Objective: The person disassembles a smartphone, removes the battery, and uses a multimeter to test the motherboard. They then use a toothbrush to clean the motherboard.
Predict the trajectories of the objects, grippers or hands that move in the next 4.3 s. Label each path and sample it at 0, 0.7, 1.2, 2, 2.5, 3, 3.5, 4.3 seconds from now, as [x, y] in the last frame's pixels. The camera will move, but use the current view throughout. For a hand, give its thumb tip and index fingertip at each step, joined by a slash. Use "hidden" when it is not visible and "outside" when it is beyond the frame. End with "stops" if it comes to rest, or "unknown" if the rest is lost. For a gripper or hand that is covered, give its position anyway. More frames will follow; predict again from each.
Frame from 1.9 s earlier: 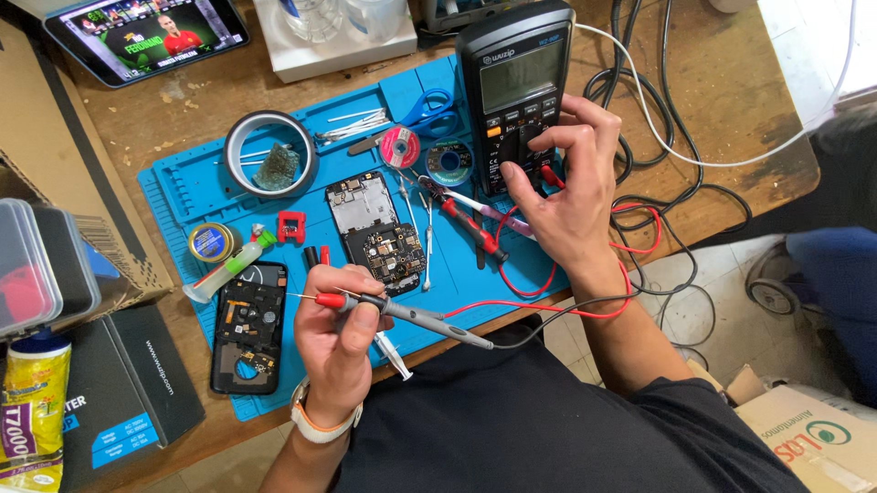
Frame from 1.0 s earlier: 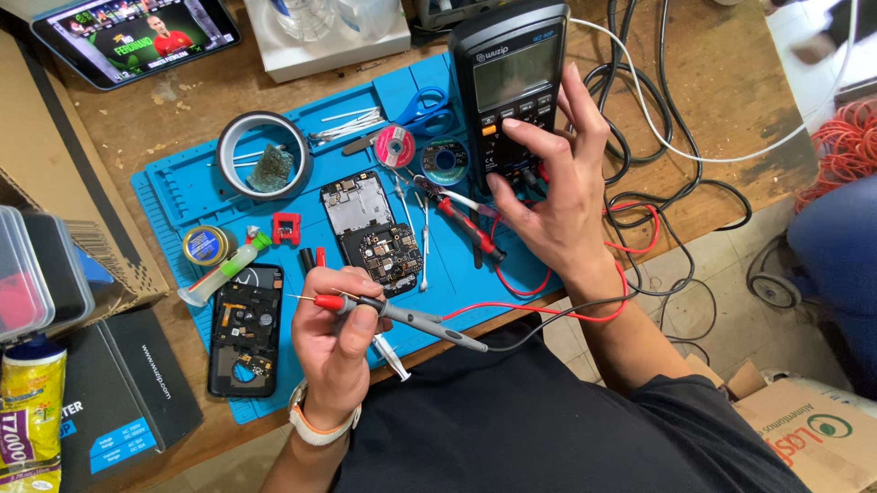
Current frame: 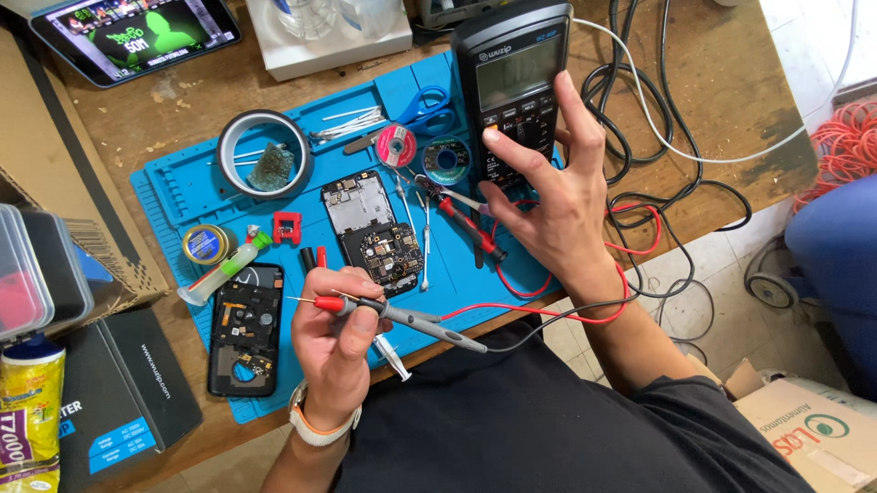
red multimeter probe: [367, 308] [368, 309] [369, 310] [369, 310] [370, 310] [363, 306] [363, 316] [379, 333]
black multimeter probe: [410, 320] [412, 319] [413, 319] [413, 319] [414, 320] [408, 323] [397, 336] [437, 295]
left hand: [366, 308]/[371, 297] [370, 308]/[372, 296] [368, 307]/[373, 297] [367, 308]/[372, 298] [368, 308]/[372, 297] [360, 308]/[372, 292] [357, 304]/[380, 279] [370, 301]/[403, 329]
right hand: [487, 172]/[491, 136] [497, 175]/[491, 140] [497, 174]/[490, 138] [501, 175]/[493, 138] [503, 174]/[493, 138] [497, 196]/[504, 177] [392, 354]/[360, 344] [425, 315]/[399, 301]

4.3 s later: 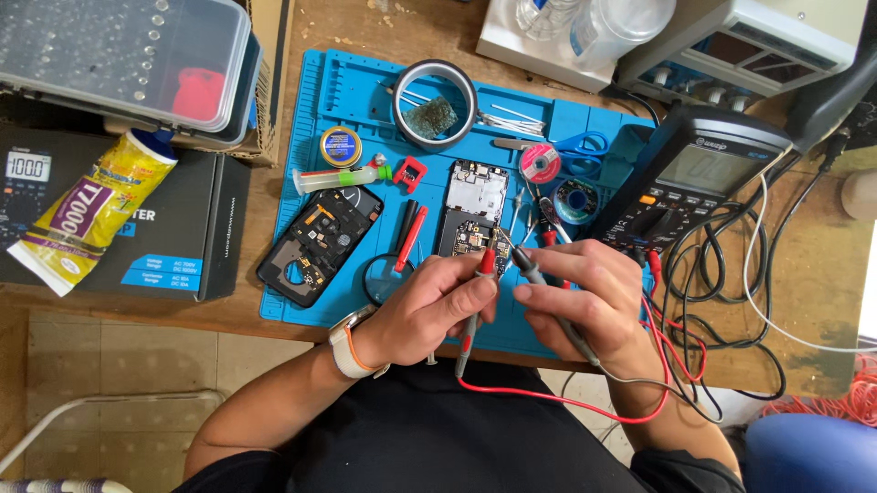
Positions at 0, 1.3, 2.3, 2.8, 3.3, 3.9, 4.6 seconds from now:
red multimeter probe: [476, 308] [406, 312] [426, 276] stops
black multimeter probe: [555, 305] [619, 293] [533, 300] stops
left hand: [492, 277]/[491, 317] [443, 308]/[431, 276] [462, 271]/[441, 268] stops
right hand: [532, 316]/[516, 292] [610, 285]/[579, 247] [506, 285]/[518, 285] [501, 283]/[510, 285] stops

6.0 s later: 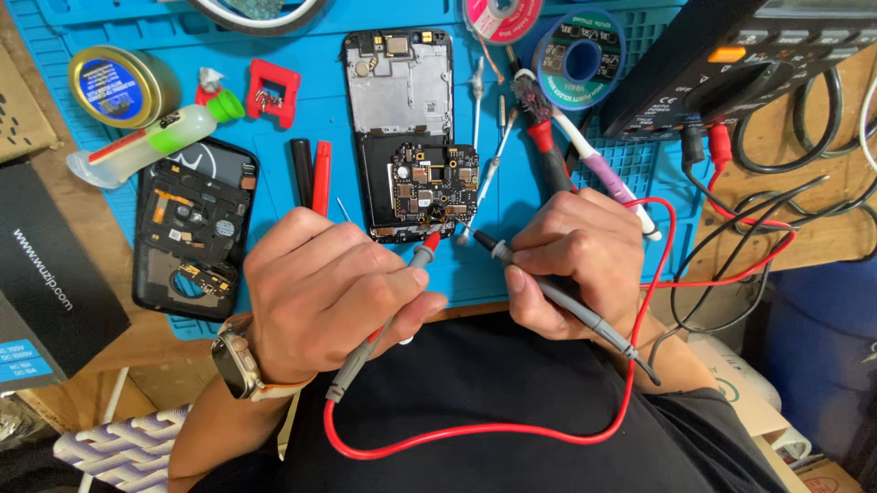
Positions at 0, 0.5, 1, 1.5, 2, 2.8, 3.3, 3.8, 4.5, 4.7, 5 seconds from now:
red multimeter probe: [385, 312] [385, 313] [358, 327] [320, 327] [260, 383] [277, 413] [280, 418] [277, 411] [314, 386] [267, 390] [271, 357]
black multimeter probe: [554, 293] [549, 292] [547, 291] [539, 297] [472, 305] [459, 313] [464, 317] [469, 303] [501, 303] [517, 271] [550, 272]
left hand: [442, 294]/[412, 284] [441, 294]/[411, 283] [416, 303]/[395, 286] [376, 299]/[344, 290] [320, 372]/[321, 330] [334, 417]/[342, 365] [341, 416]/[345, 373] [337, 411]/[340, 365] [361, 370]/[364, 355] [328, 395]/[343, 332] [322, 366]/[344, 310]
right hand: [510, 269]/[522, 266] [503, 267]/[516, 266] [504, 268]/[520, 262] [492, 273]/[488, 262] [446, 282]/[413, 276] [433, 294]/[408, 287] [428, 300]/[407, 293] [421, 303]/[408, 288] [463, 291]/[438, 259] [467, 260]/[473, 234] [487, 279]/[498, 245]

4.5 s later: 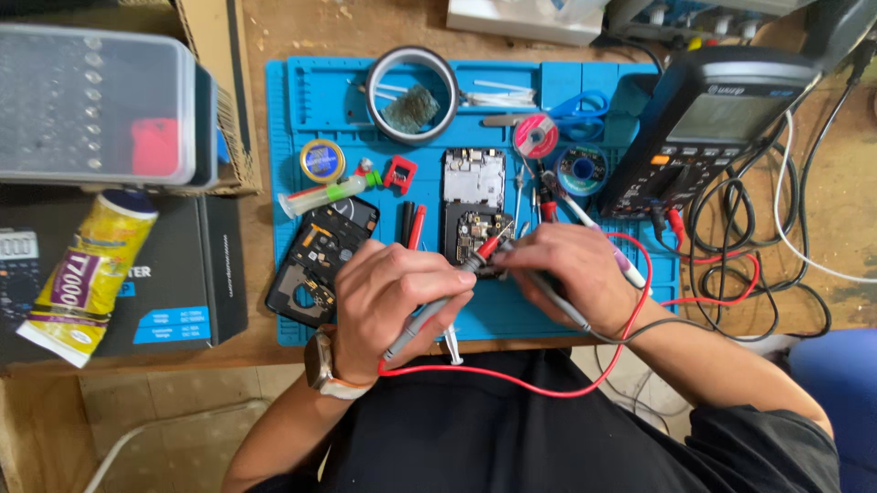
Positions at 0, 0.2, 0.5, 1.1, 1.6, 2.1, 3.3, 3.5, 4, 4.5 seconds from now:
red multimeter probe: [440, 300] [413, 298] [409, 289] [428, 281] stops
black multimeter probe: [544, 286] [552, 272] [575, 270] [557, 280] stops
left hand: [469, 292]/[474, 278] [453, 298]/[459, 270] [447, 286]/[450, 273] [462, 270]/[461, 264] [464, 268]/[464, 260] [464, 270]/[462, 263] stops
right hand: [520, 276]/[502, 259] [519, 265]/[523, 250] [534, 274]/[539, 258] [514, 278]/[517, 273] [510, 278]/[510, 271] stops

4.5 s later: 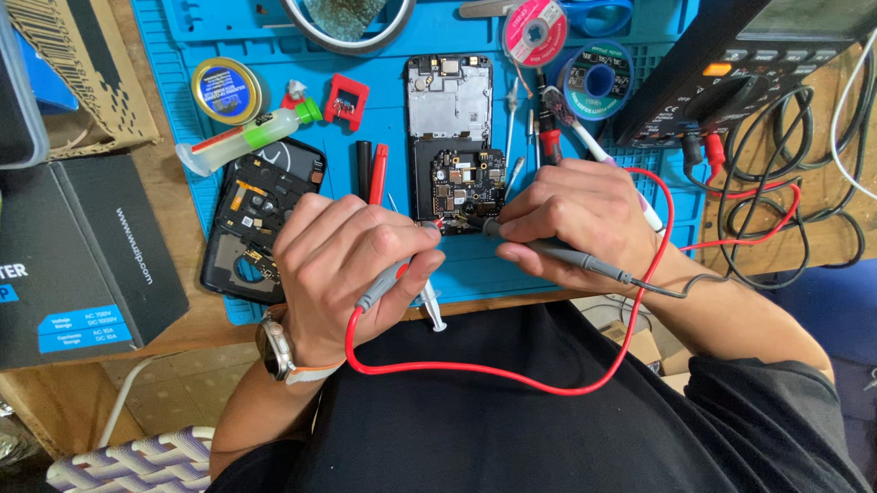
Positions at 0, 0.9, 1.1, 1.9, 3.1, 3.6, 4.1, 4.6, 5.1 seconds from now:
red multimeter probe: [399, 268] [399, 268] [399, 269] [423, 274] [437, 269] [437, 271] [440, 271] [449, 270] [446, 266]
black multimeter probe: [555, 251] [556, 251] [556, 253] [657, 241] [592, 256] [590, 260] [591, 261] [596, 251] [599, 241]
left hand: [439, 252]/[437, 242] [440, 252]/[431, 234] [443, 253]/[430, 237] [466, 259]/[466, 239] [480, 256]/[473, 237] [481, 255]/[475, 235] [484, 257]/[477, 237] [493, 254]/[478, 236] [492, 256]/[476, 234]
right hand: [499, 251]/[499, 239] [499, 252]/[509, 238] [498, 255]/[507, 237] [624, 232]/[634, 219] [555, 261]/[564, 241] [550, 261]/[561, 243] [549, 263]/[563, 243] [560, 262]/[563, 235] [565, 253]/[566, 227]

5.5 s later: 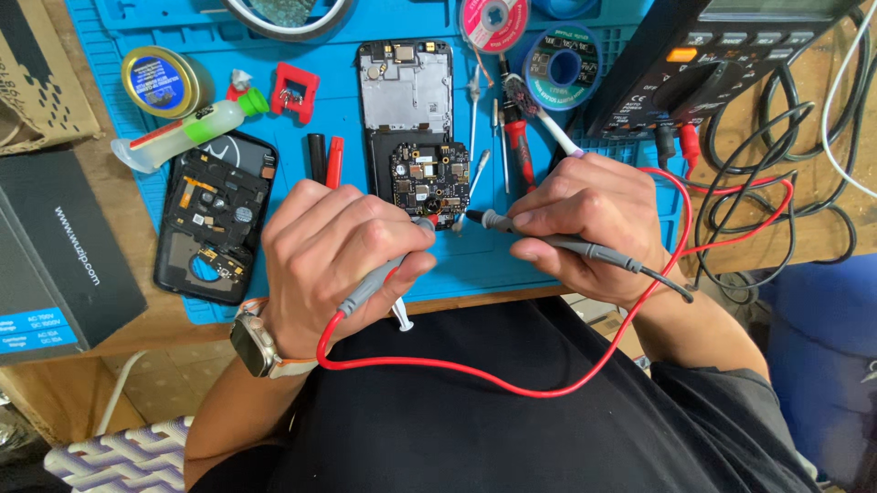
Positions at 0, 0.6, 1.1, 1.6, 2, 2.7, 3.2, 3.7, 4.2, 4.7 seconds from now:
red multimeter probe: [385, 268] [385, 268] [387, 269] [386, 270] [387, 269] [387, 272] [391, 282] [392, 291] stops
black multimeter probe: [558, 240] [558, 241] [556, 243] [554, 244] [554, 247] [553, 250] [514, 243] [523, 246] [522, 236] [522, 232]
left hand: [433, 257]/[423, 233] [431, 257]/[422, 234] [432, 260]/[423, 236] [433, 257]/[420, 237] [433, 256]/[420, 236] [433, 260]/[422, 242] [436, 272]/[417, 263] [441, 282]/[425, 266] [433, 280]/[417, 263] [435, 279]/[418, 261]
right hand: [518, 250]/[527, 222] [519, 249]/[524, 223] [517, 251]/[523, 226] [517, 251]/[523, 225] [516, 252]/[520, 230] [511, 254]/[516, 232] [453, 250]/[494, 228] [460, 264]/[462, 236] [460, 254]/[458, 228] [453, 241]/[452, 218]

